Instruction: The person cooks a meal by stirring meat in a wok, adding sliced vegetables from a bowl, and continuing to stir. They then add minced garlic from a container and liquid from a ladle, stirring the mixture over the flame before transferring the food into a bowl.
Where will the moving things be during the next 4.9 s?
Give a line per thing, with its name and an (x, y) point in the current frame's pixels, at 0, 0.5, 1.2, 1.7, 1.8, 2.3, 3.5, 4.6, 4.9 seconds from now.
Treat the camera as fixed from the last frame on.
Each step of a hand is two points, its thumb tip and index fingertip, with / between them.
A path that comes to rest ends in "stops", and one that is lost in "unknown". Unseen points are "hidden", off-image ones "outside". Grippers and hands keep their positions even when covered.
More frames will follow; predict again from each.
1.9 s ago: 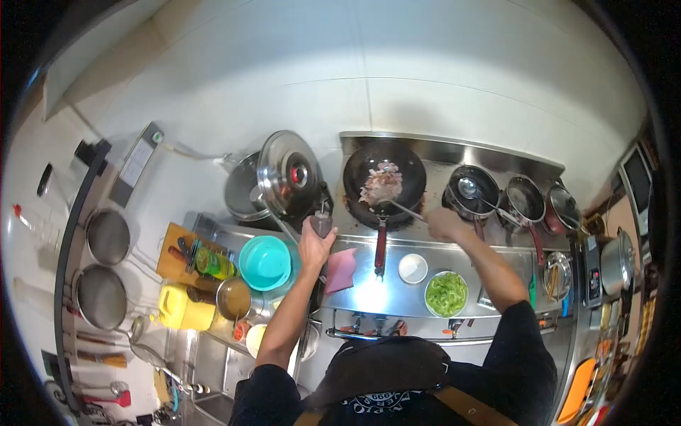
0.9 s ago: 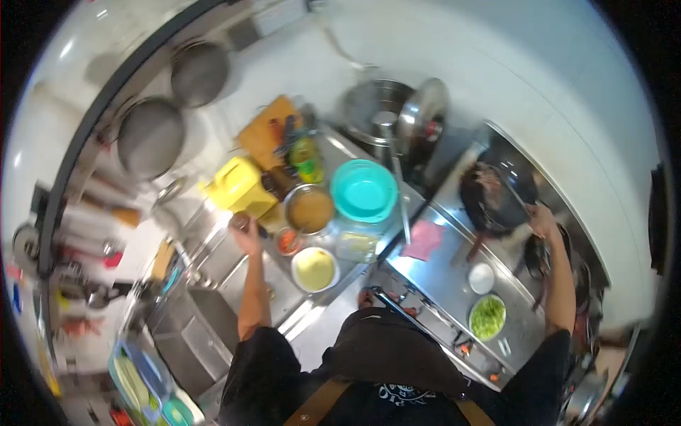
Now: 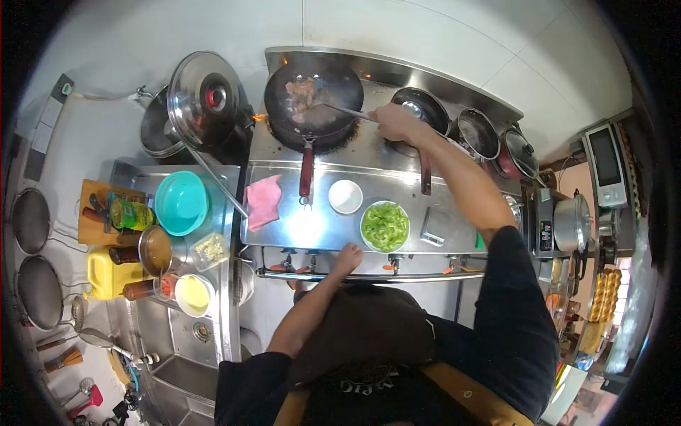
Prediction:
long metal spatula: (343, 110) (337, 104) (335, 102) (361, 112) (372, 111) (390, 115) (360, 102) (335, 117) (328, 131)
large white bowl: (385, 226) (384, 229) (316, 214) (274, 97) (288, 86) (292, 64) (315, 234) (325, 228) (325, 228)
sliced green vegetables: (385, 226) (384, 229) (316, 213) (276, 98) (292, 88) (368, 96) (299, 97) (290, 94) (282, 98)
meat slices: (301, 97) (305, 93) (306, 100) (329, 104) (329, 104) hidden hidden hidden hidden
left hand: (361, 255)/(357, 251) (371, 243)/(361, 236) (293, 234)/(291, 219) (259, 102)/(255, 94) (272, 83)/(266, 75) (275, 61)/(277, 44) (299, 249)/(292, 234) (316, 158)/(313, 166) (308, 180)/(302, 191)
right hand: (384, 127)/(378, 122) (369, 125)/(362, 117) (365, 123)/(362, 115) (386, 149)/(380, 140) (394, 153)/(388, 141) (419, 159)/(414, 150) (388, 125)/(390, 130) (382, 153)/(379, 147) (376, 167)/(375, 158)

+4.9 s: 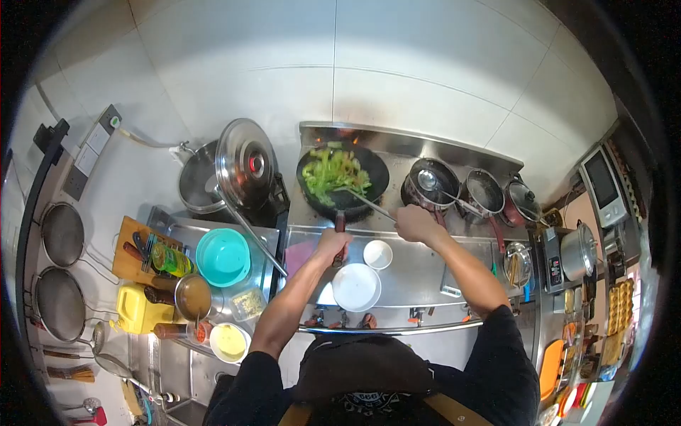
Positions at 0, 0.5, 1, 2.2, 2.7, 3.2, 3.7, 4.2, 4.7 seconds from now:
long metal spatula: (368, 202) (373, 213) (373, 208) (362, 187) (353, 183) (366, 177) (349, 201) (350, 199) (358, 191)
long-handled steel ladle: (251, 230) (251, 230) (251, 230) (251, 230) (251, 230) (239, 219) (225, 209) (214, 195) (177, 208)
left hand: (350, 243)/(345, 252) (347, 253)/(344, 259) (347, 253)/(344, 258) (346, 240)/(338, 239) (295, 263)/(295, 263) (277, 260)/(259, 255) (240, 220)/(243, 225) (210, 196)/(210, 195) (180, 242)/(185, 236)
right hand: (407, 230)/(405, 223) (407, 235)/(404, 229) (407, 233)/(404, 224) (391, 213)/(390, 205) (373, 208)/(373, 202) (385, 209)/(385, 201) (371, 228)/(371, 220) (368, 232)/(370, 226) (375, 223)/(374, 224)

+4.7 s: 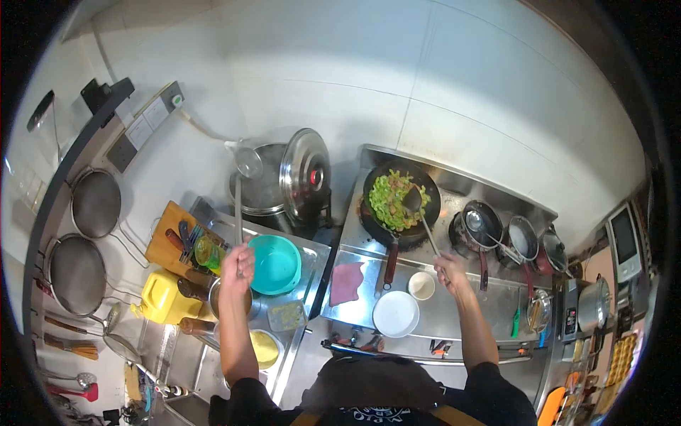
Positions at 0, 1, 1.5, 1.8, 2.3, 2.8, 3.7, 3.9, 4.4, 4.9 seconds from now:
long metal spatula: (426, 226) (446, 228) (443, 229) (444, 238) (450, 234) (438, 236) (433, 212) (455, 208) (418, 209) (444, 242)
sliced green vegetables: (397, 200) (397, 200) (397, 200) (397, 200) (397, 200) (399, 200) (393, 201) (393, 200) (394, 214) (402, 196)
long-handled steel ladle: (238, 208) (374, 200) (257, 193) (257, 174) (284, 207) (292, 234) (296, 238) (299, 245) stops
left hand: (244, 245)/(249, 240) (389, 267)/(386, 256) (286, 235)/(289, 241) (269, 199)/(276, 204) (307, 235)/(307, 241) (324, 282)/(306, 270) (335, 292)/(327, 274) (354, 287)/(350, 272) (399, 261)/(393, 264) (405, 278)/(402, 282)
right hand: (437, 258)/(435, 258) (455, 250)/(455, 253) (458, 268)/(459, 250) (453, 274)/(456, 258) (458, 270)/(460, 257) (463, 249)/(457, 243) (456, 221)/(460, 223) (473, 208)/(480, 210) (445, 218)/(443, 217) (471, 272)/(468, 267)

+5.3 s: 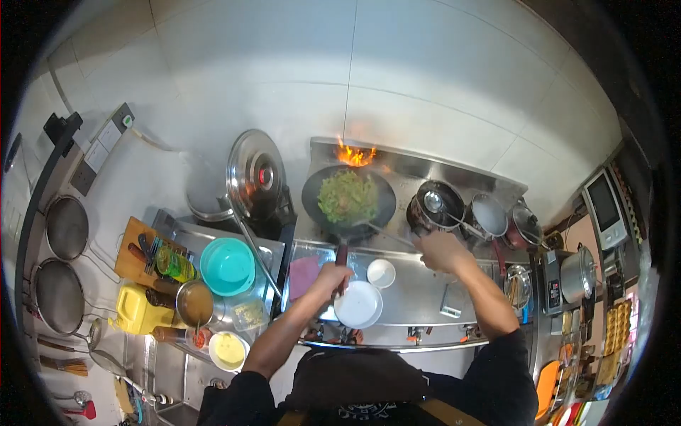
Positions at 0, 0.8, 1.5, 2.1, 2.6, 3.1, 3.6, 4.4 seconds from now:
long metal spatula: (389, 233) (375, 220) (376, 204) (382, 212) (385, 211) (379, 206) (393, 203) (361, 175)
black wok with red handle: (348, 202) (345, 192) stops
left hand: (354, 266)/(349, 274) (350, 267)/(346, 275) (349, 257)/(343, 258) (352, 260)/(348, 260) (353, 261)/(349, 259) (357, 260)/(350, 261) (313, 315)/(316, 318) (302, 322)/(303, 320)
right hand: (423, 249)/(418, 245) (407, 247)/(405, 238) (400, 223)/(397, 219) (406, 233)/(406, 229) (417, 215)/(415, 214) (407, 214)/(405, 212) (422, 208)/(419, 205) (382, 185)/(382, 186)

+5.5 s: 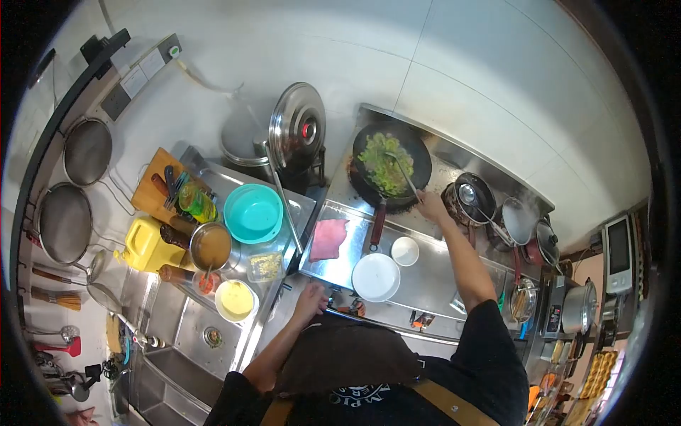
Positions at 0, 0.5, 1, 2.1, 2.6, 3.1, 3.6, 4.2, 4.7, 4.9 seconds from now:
long metal spatula: (405, 176) (414, 192) (414, 180) (407, 186) (405, 185) (399, 203) stops
clear plastic garlic container: (265, 266) (265, 266) (265, 266) (265, 266) (265, 266) (265, 267) (298, 261) (335, 227) (343, 218) (344, 218)
left hand: (322, 288)/(322, 287) (327, 285)/(327, 284) (330, 286)/(329, 285) (321, 290)/(322, 289) (307, 291)/(311, 291) (264, 278)/(268, 279) (294, 274)/(293, 276) (335, 243)/(330, 245) (345, 234)/(340, 236) (343, 232)/(339, 230)
right hand: (423, 204)/(420, 195) (432, 220)/(428, 209) (427, 207)/(425, 199) (425, 215)/(424, 205) (419, 212)/(419, 197) (431, 246)/(427, 240) (377, 238)/(376, 228) (349, 232)/(351, 229) (355, 220)/(355, 215) (355, 225)/(349, 218)

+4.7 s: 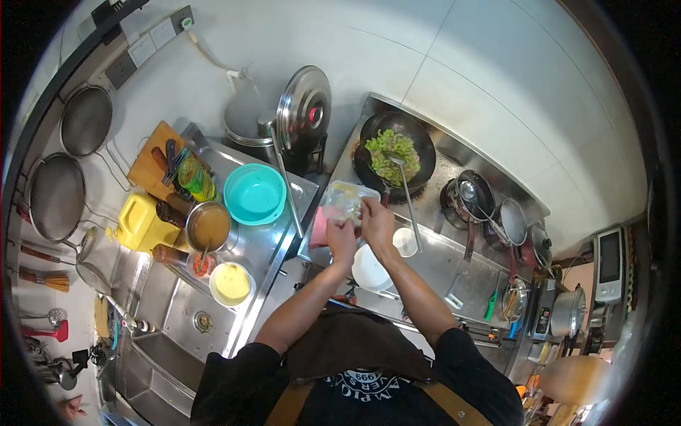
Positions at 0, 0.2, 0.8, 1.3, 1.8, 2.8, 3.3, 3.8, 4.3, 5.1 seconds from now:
long metal spatula: (408, 197) (408, 197) (408, 197) (408, 197) (408, 197) (408, 197) (408, 197) (408, 197) (405, 193) (412, 176)
clear plastic garlic container: (350, 203) (352, 203) (360, 193) (363, 190) (362, 185) (385, 169) (366, 160) (347, 188) (265, 250) (256, 241)
left hand: (352, 219)/(346, 221) (351, 218)/(347, 215) (351, 204)/(347, 200) (353, 197)/(348, 194) (353, 193)/(346, 192) (379, 172)/(373, 171) (367, 163)/(364, 164) (340, 196)/(337, 198) (266, 260)/(267, 262) (217, 303)/(218, 303)
right hand: (365, 205)/(364, 201) (365, 210)/(360, 203) (381, 206)/(372, 197) (391, 199)/(385, 189) (395, 198)/(393, 190) (410, 184)/(408, 187) (427, 144)/(425, 144) (397, 173)/(396, 177) (407, 208)/(412, 204) (423, 222)/(422, 217)

